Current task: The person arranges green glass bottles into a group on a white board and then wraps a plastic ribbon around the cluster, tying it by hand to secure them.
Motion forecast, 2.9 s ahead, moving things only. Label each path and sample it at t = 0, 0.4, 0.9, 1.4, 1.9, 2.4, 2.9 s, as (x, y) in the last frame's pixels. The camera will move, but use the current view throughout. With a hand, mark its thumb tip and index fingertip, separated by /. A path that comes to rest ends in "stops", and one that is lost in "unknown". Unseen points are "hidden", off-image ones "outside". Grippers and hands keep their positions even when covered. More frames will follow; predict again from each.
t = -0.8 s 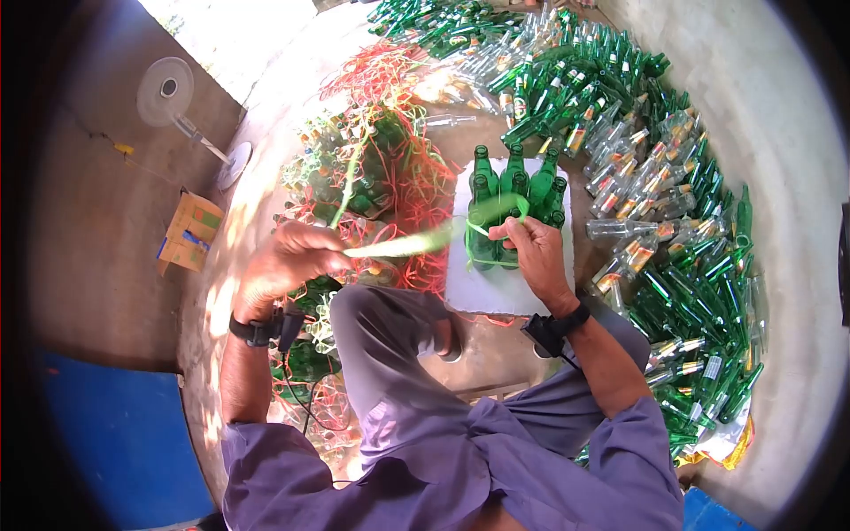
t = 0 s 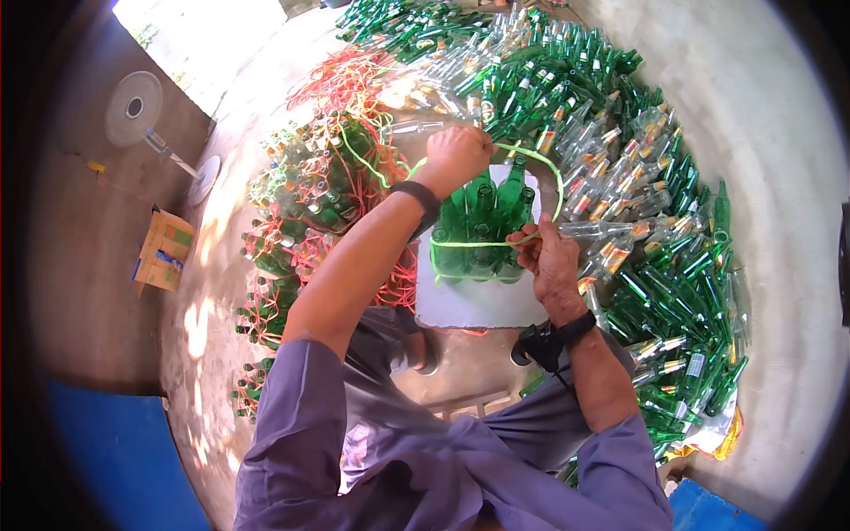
light green plastic ribbon: (542, 159) (528, 160) (526, 167) (486, 249) (482, 247) (479, 246) (434, 248)
left hand: (492, 148)/(482, 151) (485, 142)/(480, 143) (445, 149)/(454, 150) (429, 188)/(429, 197) (420, 249)/(426, 260) (442, 293)/(448, 302) (462, 334)/(466, 330)
right hand: (547, 213)/(526, 228) (550, 215)/(531, 230) (543, 228)/(535, 241) (535, 229)/(532, 249) (533, 227)/(529, 251) (536, 229)/(528, 249) (460, 288)/(456, 294)

